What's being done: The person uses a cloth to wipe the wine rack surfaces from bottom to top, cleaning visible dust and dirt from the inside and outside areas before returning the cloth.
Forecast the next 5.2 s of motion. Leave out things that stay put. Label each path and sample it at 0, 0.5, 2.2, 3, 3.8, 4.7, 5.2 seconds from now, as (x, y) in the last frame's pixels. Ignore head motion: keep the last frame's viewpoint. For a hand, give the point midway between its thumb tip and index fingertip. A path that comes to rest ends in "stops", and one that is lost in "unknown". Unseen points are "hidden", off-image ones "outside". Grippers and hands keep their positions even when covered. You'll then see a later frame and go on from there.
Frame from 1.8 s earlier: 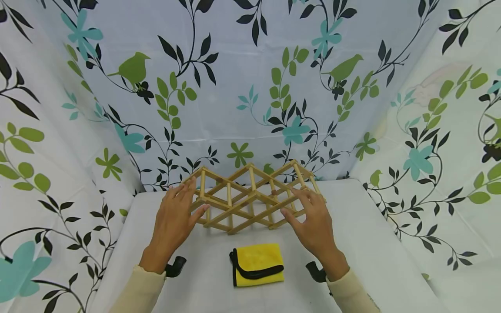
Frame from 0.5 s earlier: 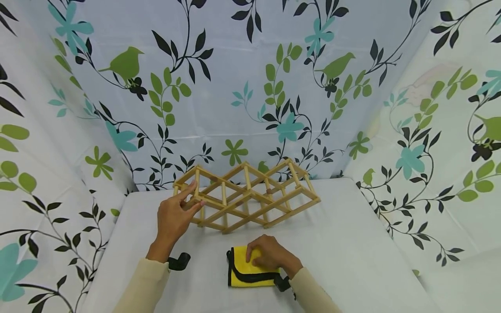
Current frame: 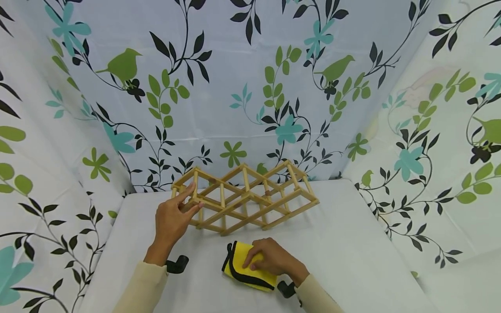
yellow cloth with black trim: (250, 266) (266, 215) hidden (314, 212) (251, 221) (238, 233) (217, 224)
right hand: (242, 266) (260, 209) unknown

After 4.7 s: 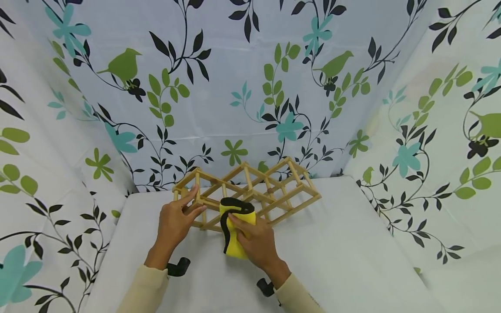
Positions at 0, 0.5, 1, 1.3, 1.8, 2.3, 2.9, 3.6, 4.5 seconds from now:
yellow cloth with black trim: (236, 227) (216, 217) (225, 222) (233, 224) (190, 243) (185, 239) (196, 242) hidden (247, 239)
left hand: (197, 195) (193, 197) (190, 195) (193, 184) (198, 183) stops
right hand: (229, 219) (210, 209) (216, 213) (224, 216) (183, 230) (177, 236) (190, 239) unknown

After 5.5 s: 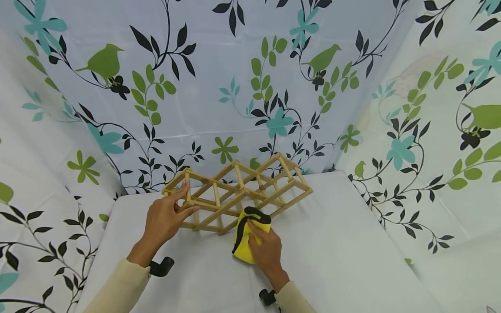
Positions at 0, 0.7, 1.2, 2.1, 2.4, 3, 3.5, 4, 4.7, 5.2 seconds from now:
yellow cloth with black trim: hidden (279, 216) (278, 221) (271, 236) (284, 223) (252, 231) (257, 232) (238, 233) (208, 245) (207, 244)

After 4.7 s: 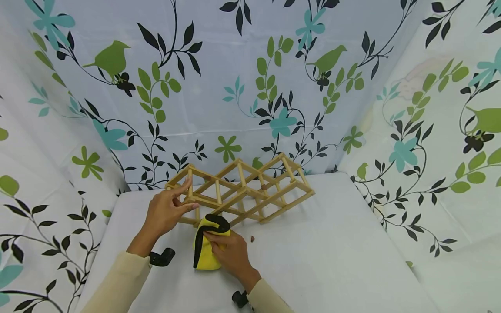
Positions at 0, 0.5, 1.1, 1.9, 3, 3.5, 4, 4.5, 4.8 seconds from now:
yellow cloth with black trim: (210, 243) (209, 242) (223, 243) (277, 205) (293, 194) (290, 211) (305, 199) (302, 192) (303, 196)
wooden lattice wine rack: (240, 193) (240, 193) (240, 193) (239, 194) (241, 193) (244, 196) (249, 200) stops
left hand: (191, 191) (192, 191) (190, 190) (191, 191) (190, 183) (193, 174) (197, 179) (231, 193) (231, 194)
right hand: (206, 237) (209, 233) (220, 232) (270, 201) (290, 191) (287, 208) (304, 192) (300, 182) (300, 186)

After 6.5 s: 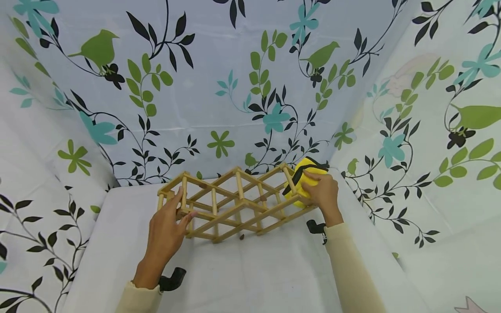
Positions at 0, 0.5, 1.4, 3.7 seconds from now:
yellow cloth with black trim: (305, 182) (305, 174) hidden (264, 173)

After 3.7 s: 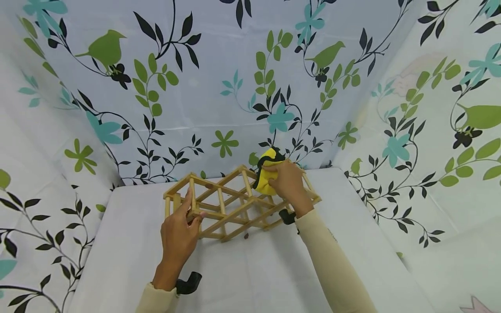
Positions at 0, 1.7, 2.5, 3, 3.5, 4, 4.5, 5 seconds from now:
yellow cloth with black trim: (268, 172) hidden (219, 178) (227, 172) (219, 184) (197, 162) (174, 188) (159, 167)
left hand: (195, 199) (197, 203) (198, 204) (197, 204) (197, 205) (169, 216) (169, 221) (169, 222)

